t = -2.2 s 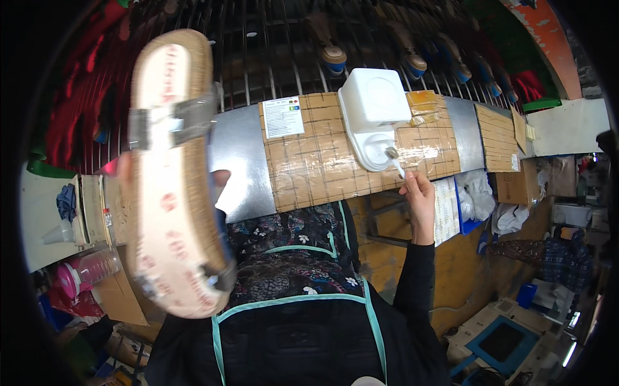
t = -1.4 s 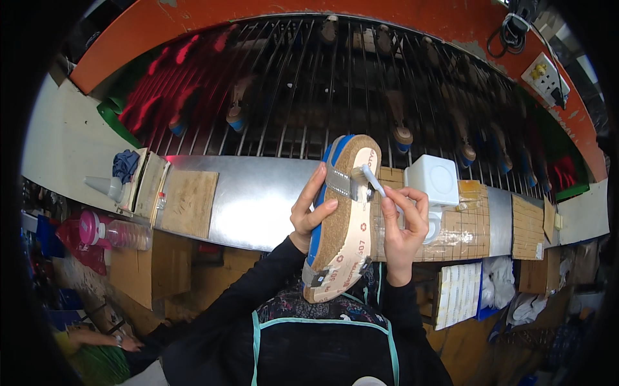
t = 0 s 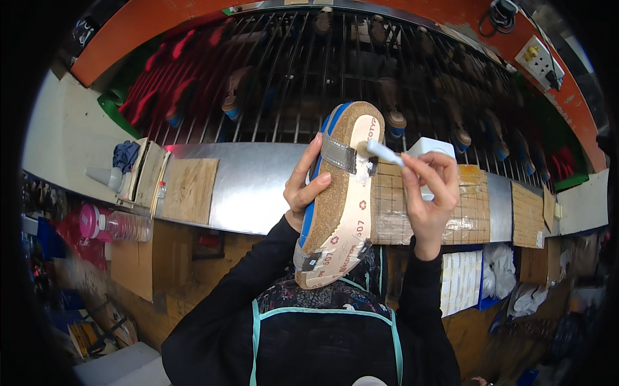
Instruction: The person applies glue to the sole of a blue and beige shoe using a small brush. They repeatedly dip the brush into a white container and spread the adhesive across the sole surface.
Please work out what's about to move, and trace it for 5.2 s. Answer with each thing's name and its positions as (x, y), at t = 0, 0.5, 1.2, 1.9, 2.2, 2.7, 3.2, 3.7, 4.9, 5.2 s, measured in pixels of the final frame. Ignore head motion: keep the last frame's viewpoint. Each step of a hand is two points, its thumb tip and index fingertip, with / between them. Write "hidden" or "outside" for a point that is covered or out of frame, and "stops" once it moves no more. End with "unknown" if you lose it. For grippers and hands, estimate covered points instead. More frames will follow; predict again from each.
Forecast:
blue and beige cork sandal: (339, 196) (335, 194) (336, 190) (340, 191) (339, 188) (342, 180) (339, 173) (333, 172) (326, 168) (327, 167)
small white glue brush: (387, 154) (374, 177) (371, 200) (378, 182) (374, 200) (365, 219) (361, 211) (372, 200) (366, 217) (363, 211)
left hand: (336, 180)/(328, 158) (345, 192)/(333, 178) (345, 186)/(333, 169) (350, 186)/(339, 173) (347, 183)/(337, 168) (349, 170)/(337, 151) (344, 159)/(333, 138) (344, 167)/(328, 138) (332, 163)/(317, 134) (333, 161)/(316, 132)
right hand: (400, 171)/(403, 156) (385, 194)/(387, 180) (380, 210)/(384, 199) (394, 194)/(398, 181) (385, 212)/(389, 200) (372, 224)/(379, 214) (375, 219)/(380, 208) (385, 212)/(385, 202) (375, 227)/(375, 216) (372, 225)/(377, 212)

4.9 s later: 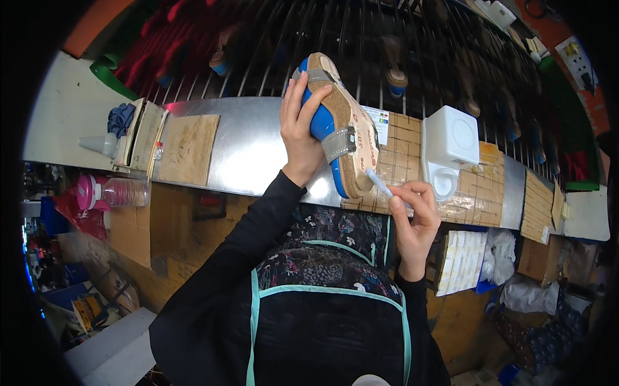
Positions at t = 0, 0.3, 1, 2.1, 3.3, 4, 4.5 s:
blue and beige cork sandal: (339, 127) (340, 126) (344, 141) (334, 141) (294, 165) (350, 163) (364, 168)
small white glue brush: (381, 185) (379, 179) (366, 213) (369, 196) (448, 194) (427, 172) (390, 152)
left hand: (346, 122)/(331, 89) (347, 119)/(331, 86) (363, 137)/(349, 91) (355, 140)/(340, 93) (253, 125)/(323, 132) (324, 129)/(355, 133) (348, 164)/(357, 151)
right hand: (389, 197)/(390, 186) (387, 195)/(394, 181) (384, 211)/(390, 203) (382, 206)/(388, 197) (455, 207)/(457, 204) (434, 191)/(440, 184) (401, 172)/(406, 160)

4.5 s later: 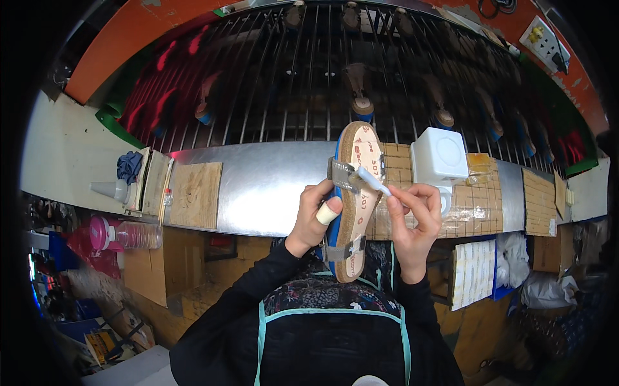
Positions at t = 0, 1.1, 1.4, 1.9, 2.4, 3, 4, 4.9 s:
blue and beige cork sandal: (354, 201) (350, 214) (352, 221) (351, 207) (337, 182) (309, 173) (312, 164) (326, 177)
small white glue brush: (375, 182) (382, 181) (385, 194) (381, 209) (366, 218) (356, 217) (354, 244) (343, 242)
left hand: (337, 200)/(348, 185) (339, 189)/(356, 182) (340, 194)/(357, 188) (333, 169)/(361, 169) (311, 143)/(341, 146) (276, 153)/(304, 146) (271, 134)/(308, 122) (289, 139)/(330, 127)
right hand: (388, 199)/(390, 188) (393, 198)/(396, 186) (396, 207)/(401, 195) (393, 220)/(398, 210) (381, 225)/(383, 216) (369, 226)/(369, 217) (366, 244)/(368, 237) (358, 246)/(356, 239)

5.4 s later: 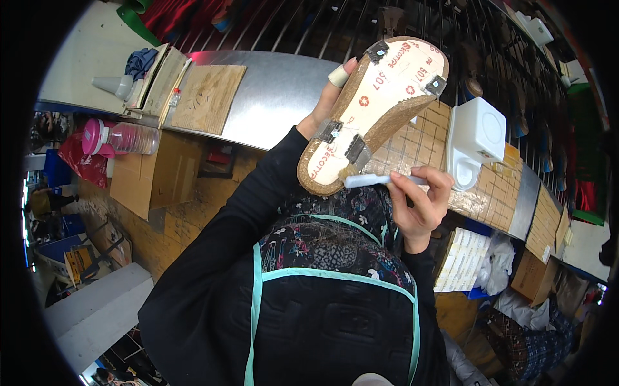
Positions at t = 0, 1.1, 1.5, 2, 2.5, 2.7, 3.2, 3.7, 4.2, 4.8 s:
blue and beige cork sandal: (373, 112) (355, 82) (300, 31) (293, 18) (275, 9) stops
blue and beige cork sandal: (404, 25) (404, 25) (404, 25) (404, 25) (387, 18) (396, 29) (448, 138) (381, 88) (361, 84) (460, 129)
small white glue brush: (372, 179) (373, 107) (407, 121) (408, 50) (368, 29) (412, 21) (461, 158) (469, 184) (468, 188) (466, 161)
left hand: (338, 57)/(388, 67) (313, 59)/(353, 69) (275, 30)/(314, 37) (266, 37)/(278, 33) (286, 51)/(285, 50) (310, 50)/(316, 45) (364, 150)/(395, 127) (367, 139)/(305, 33) (376, 137)/(312, 72) (401, 143)/(395, 109)
right hand: (384, 182)/(390, 173) (398, 122)/(405, 109) (410, 138)/(410, 132) (409, 60)/(404, 76) (365, 46)/(378, 39) (394, 32)/(408, 35) (437, 168)/(448, 148) (473, 195)/(476, 195) (476, 198)/(472, 202) (467, 180)/(476, 174)

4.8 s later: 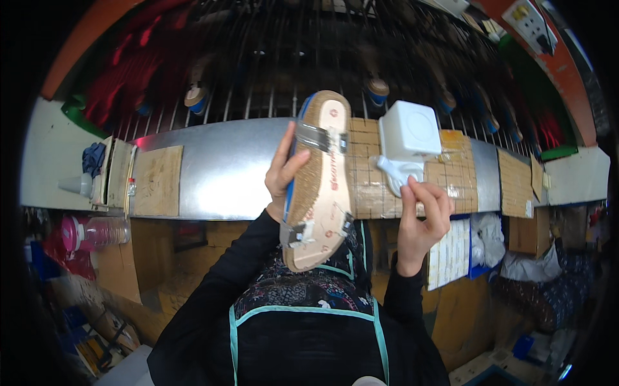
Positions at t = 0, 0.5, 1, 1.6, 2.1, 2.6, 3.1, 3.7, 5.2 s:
blue and beige cork sandal: (317, 181) (304, 190) (301, 188) (300, 187) (288, 181) (290, 181) (288, 180) (293, 170) (286, 159)
small white glue brush: (395, 171) (350, 129) (350, 138) (346, 159) (347, 173) (338, 157) (334, 156) (337, 185) (335, 192)
left hand: (328, 178)/(307, 153) (320, 184)/(309, 171) (317, 181)/(307, 167) (316, 178)/(305, 164) (307, 168)/(288, 155) (305, 169)/(291, 158) (303, 163)/(290, 153) (305, 152)/(291, 136) (295, 145)/(277, 120)
right hand: (403, 188)/(409, 180) (358, 146)/(363, 133) (360, 150)/(364, 136) (362, 168)/(363, 152) (358, 182)/(359, 168) (357, 174)/(360, 160) (352, 169)/(355, 154) (348, 195)/(353, 181) (346, 204)/(349, 192)

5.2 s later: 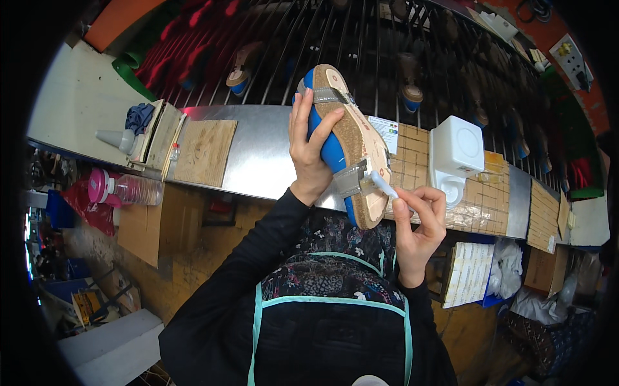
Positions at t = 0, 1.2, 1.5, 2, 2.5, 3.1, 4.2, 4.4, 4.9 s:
blue and beige cork sandal: (346, 147) (340, 137) (338, 134) (351, 132) (345, 142) (342, 160) (288, 171) (290, 175) (357, 171)
small white glue brush: (385, 186) (382, 190) (381, 196) (384, 194) (372, 220) (370, 222) (453, 199) (453, 200) (434, 175)
left hand: (352, 137)/(342, 110) (348, 128)/(335, 101) (346, 123)/(328, 96) (351, 117)/(332, 89) (366, 138)/(340, 97) (358, 155)/(358, 109) (242, 145)/(318, 134) (274, 154)/(323, 138) (324, 143)/(358, 147)
right hand: (394, 200)/(398, 188) (395, 203)/(403, 193) (389, 208)/(400, 198) (393, 205)/(403, 195) (387, 219)/(391, 214) (377, 218)/(383, 214) (460, 212)/(462, 207) (460, 211)/(461, 210) (442, 190)/(449, 184)

